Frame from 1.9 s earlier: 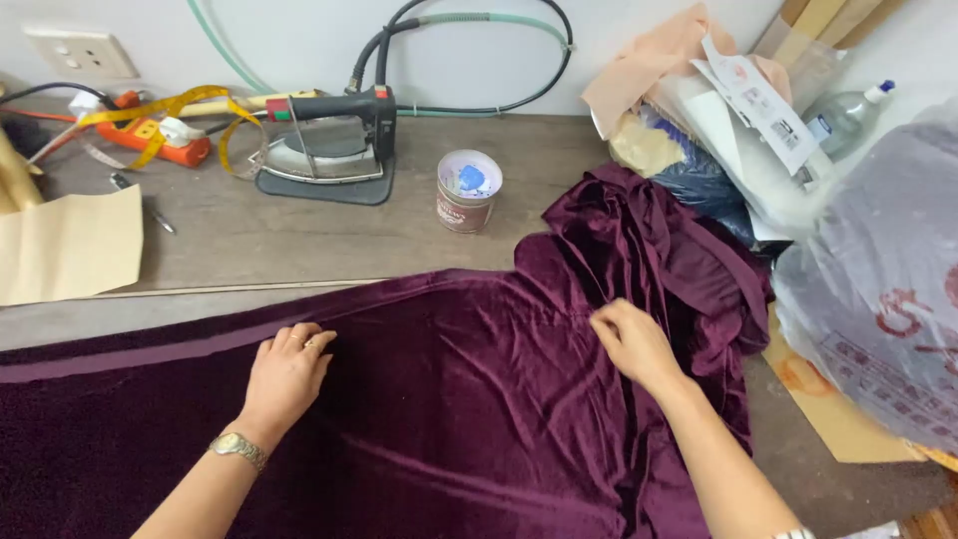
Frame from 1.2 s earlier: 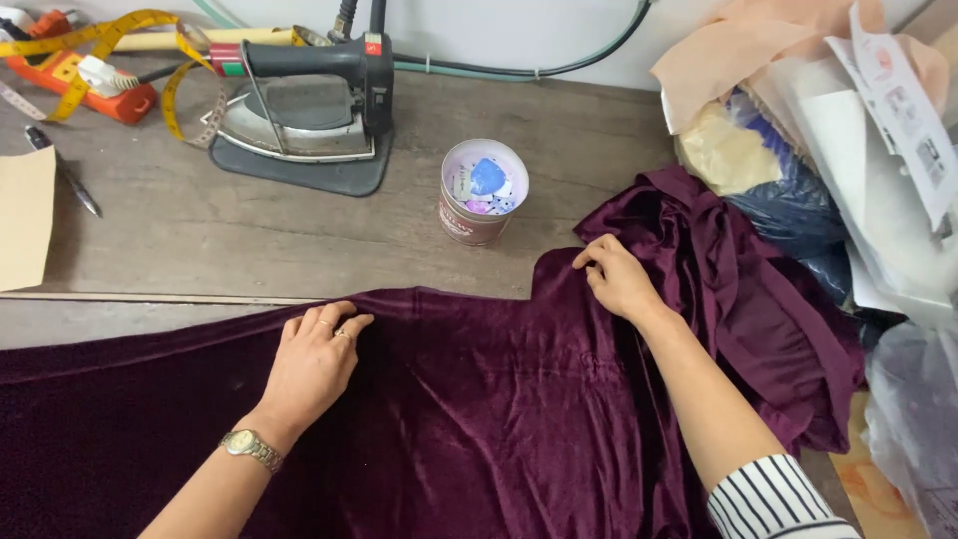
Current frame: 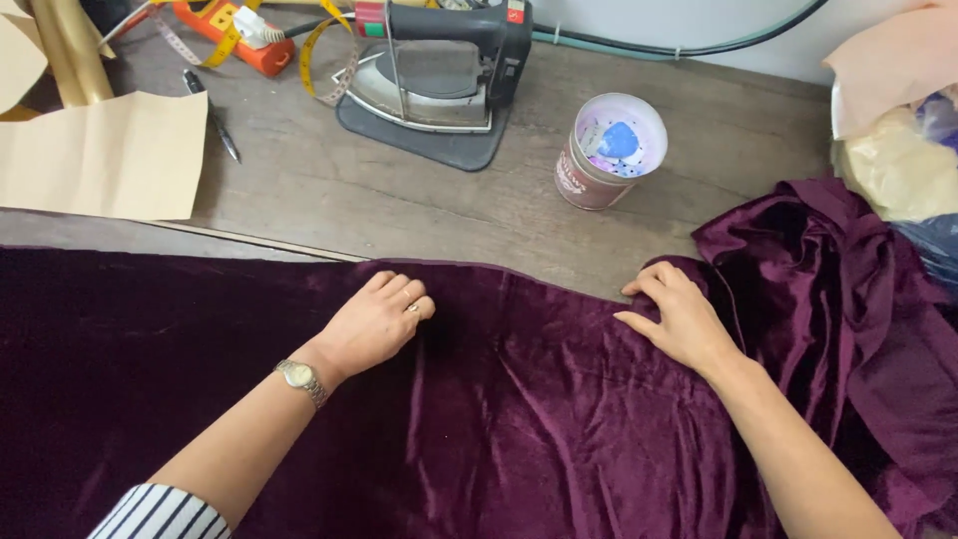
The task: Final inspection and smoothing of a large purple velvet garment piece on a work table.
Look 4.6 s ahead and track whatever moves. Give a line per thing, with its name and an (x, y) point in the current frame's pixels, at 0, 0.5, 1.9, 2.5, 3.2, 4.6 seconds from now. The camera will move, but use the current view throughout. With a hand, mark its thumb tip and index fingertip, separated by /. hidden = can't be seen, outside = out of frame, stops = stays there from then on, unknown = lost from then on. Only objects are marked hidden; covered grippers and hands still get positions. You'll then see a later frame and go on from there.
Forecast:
purple velvet garment: (531, 392) (535, 391) (578, 391) (664, 422) (676, 408) (672, 420)
left hand: (422, 318)/(420, 314) (437, 357)/(442, 342) (409, 317)/(426, 285) (653, 345)/(673, 317) (742, 365)/(732, 306) (727, 361)/(724, 302)
right hand: (621, 319)/(625, 296) (619, 339)/(614, 328) (804, 284)/(843, 254) outside outside (888, 353)/outside

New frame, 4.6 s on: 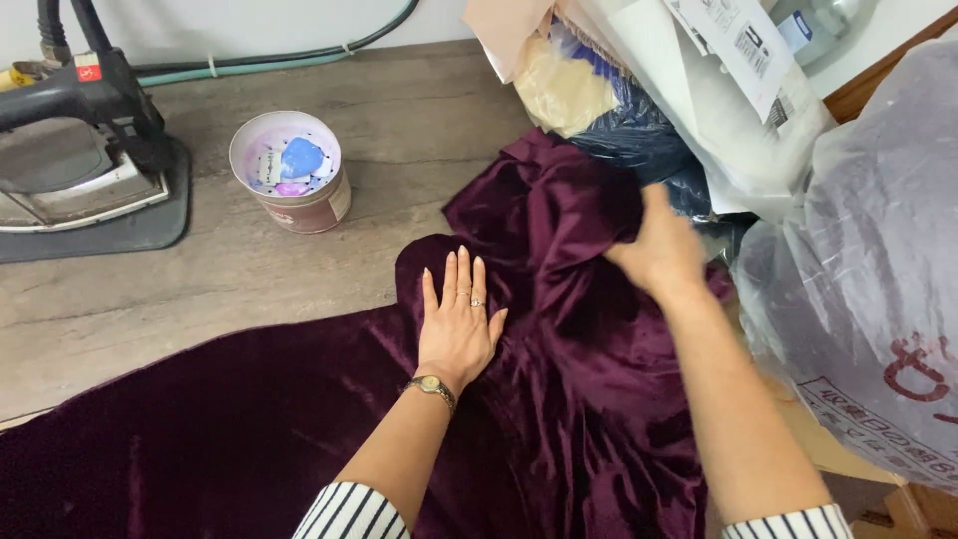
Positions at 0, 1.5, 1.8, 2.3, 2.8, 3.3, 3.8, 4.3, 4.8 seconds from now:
purple velvet garment: (479, 389) (476, 398) (503, 398) (514, 397) (515, 401) (512, 401) (519, 401) (522, 403) (514, 403)
left hand: (503, 311)/(480, 261) (512, 314)/(488, 264) (480, 243)/(472, 224) (490, 236)/(481, 218) (491, 235)/(476, 217) (493, 236)/(477, 214) stops
right hand: (602, 247)/(639, 203) (563, 208)/(549, 180) (716, 362)/(709, 347) (709, 478)/(702, 469) (684, 472)/(664, 455) (694, 485)/(694, 488) outside (735, 466)/(740, 474) (713, 461)/(719, 461)

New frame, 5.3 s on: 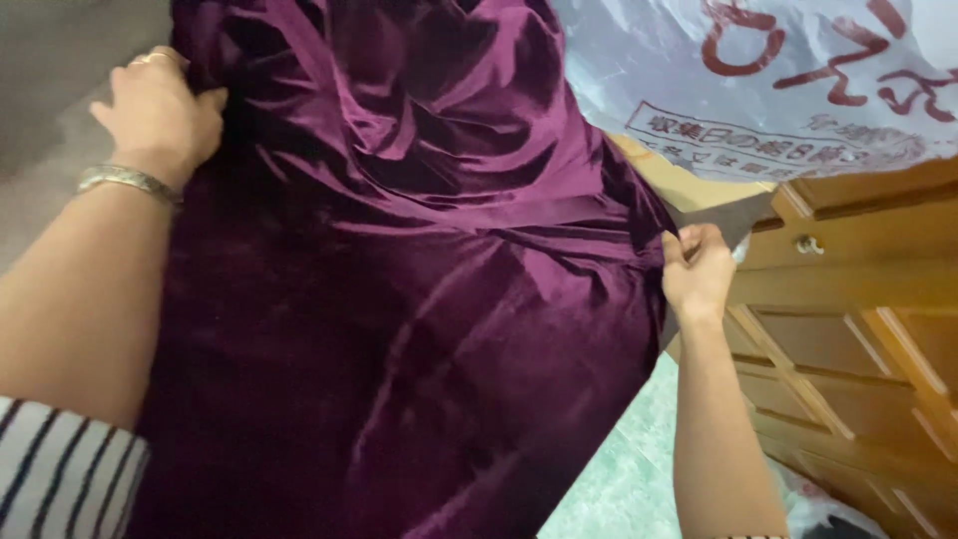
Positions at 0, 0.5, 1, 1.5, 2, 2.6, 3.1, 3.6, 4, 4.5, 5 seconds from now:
purple velvet garment: (397, 299) (391, 306) (382, 283) (394, 283) (353, 299) (337, 312) (322, 312) (274, 367) (182, 423) (199, 400) (197, 398)
left hand: (223, 95)/(188, 78) (167, 89)/(161, 59) (212, 73)/outside (295, 79)/(298, 1) (277, 114)/(200, 15) (286, 220)/(252, 158) (203, 91)/(169, 79) (213, 359)/(164, 319) outside outside outside
right hand: (671, 234)/(680, 240) (674, 230)/(684, 234) (671, 238)/(672, 211) (608, 191)/(630, 181) (657, 213)/(676, 190) (508, 207)/(504, 193) (370, 187)/(362, 148) (394, 184)/(387, 142) (185, 187)/(175, 187) (220, 48)/(201, 37) (154, 157)/(135, 116)

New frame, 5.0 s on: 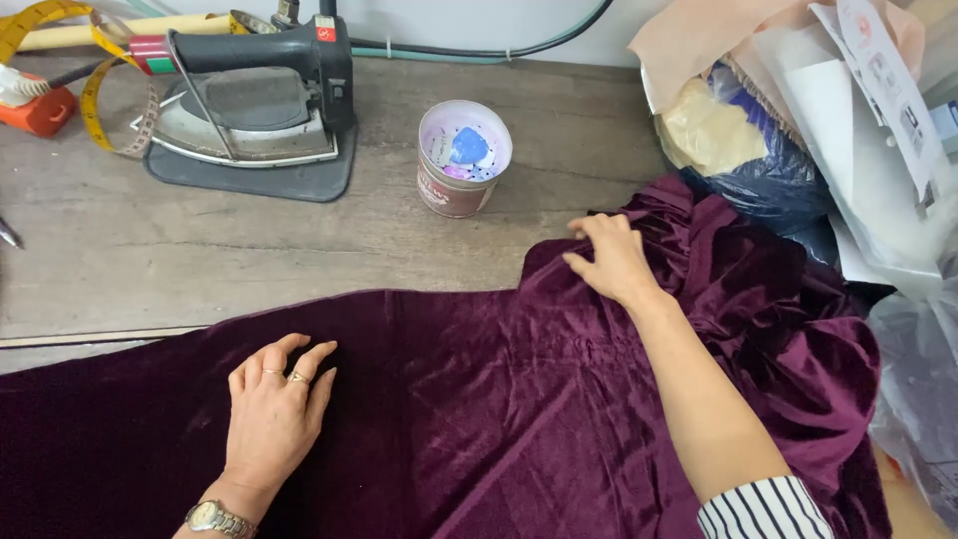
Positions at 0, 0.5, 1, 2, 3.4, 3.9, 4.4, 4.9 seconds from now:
purple velvet garment: (486, 404) (495, 404) (493, 405) (417, 428) (322, 476) (304, 478) (284, 484) (266, 486)
left hand: (331, 375)/(329, 343) (335, 374)/(331, 342) (333, 372)/(332, 342) (333, 354)/(328, 328) (169, 371)/(148, 351) (175, 416)/(172, 389) (198, 412)/(198, 373) (67, 401)/(52, 389)
right hand: (566, 256)/(570, 230) (602, 277)/(573, 277) (584, 296)/(563, 276) (470, 341)/(456, 327) (423, 375)/(415, 362) (431, 368)/(426, 357) (338, 380)/(331, 360) (321, 400)/(312, 381)

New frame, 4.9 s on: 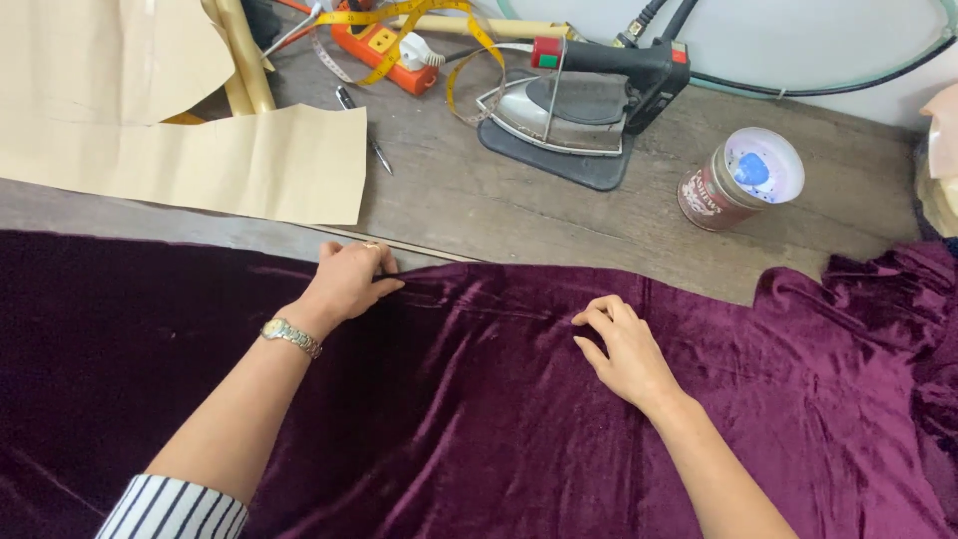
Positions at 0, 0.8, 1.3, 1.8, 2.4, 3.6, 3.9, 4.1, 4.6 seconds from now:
purple velvet garment: (524, 397) (495, 398) (522, 398) (654, 415) (750, 419) (756, 406) (780, 407) (771, 407) (781, 408)
left hand: (394, 288)/(388, 276) (424, 369)/(434, 346) (426, 334)/(432, 304) (485, 342)/(486, 308) (738, 367)/(746, 341) (779, 346)/(787, 305) (769, 322)/(768, 293) (758, 292)/(759, 270) (859, 355)/(853, 318)
right hand: (581, 343)/(575, 327) (504, 379)/(498, 362) (528, 347)/(524, 333) (696, 344)/(687, 333) (903, 289)/(902, 265) (864, 269)/(864, 259) (927, 310)/(953, 276) (907, 314)/(936, 275) outside

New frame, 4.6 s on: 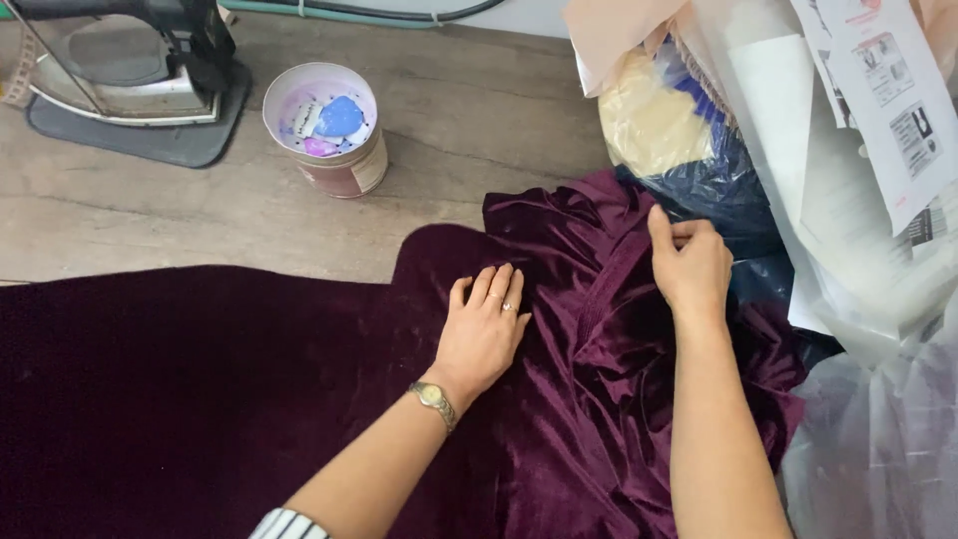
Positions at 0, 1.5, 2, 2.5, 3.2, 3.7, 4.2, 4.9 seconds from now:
purple velvet garment: (457, 389) (432, 396) (428, 393) (429, 385) (431, 414) (441, 417) (394, 526) outside
left hand: (526, 316)/(519, 274) (526, 316)/(518, 267) (527, 316)/(519, 268) (429, 249)/(410, 241) (438, 255)/(419, 250) (444, 232)/(423, 223) (377, 376)/(358, 336) outside
right hand: (653, 210)/(673, 232) (607, 250)/(610, 220) (628, 235)/(648, 159) (543, 230)/(539, 209) (548, 220)/(561, 194) (559, 213)/(561, 189) (573, 414)/(572, 381) outside

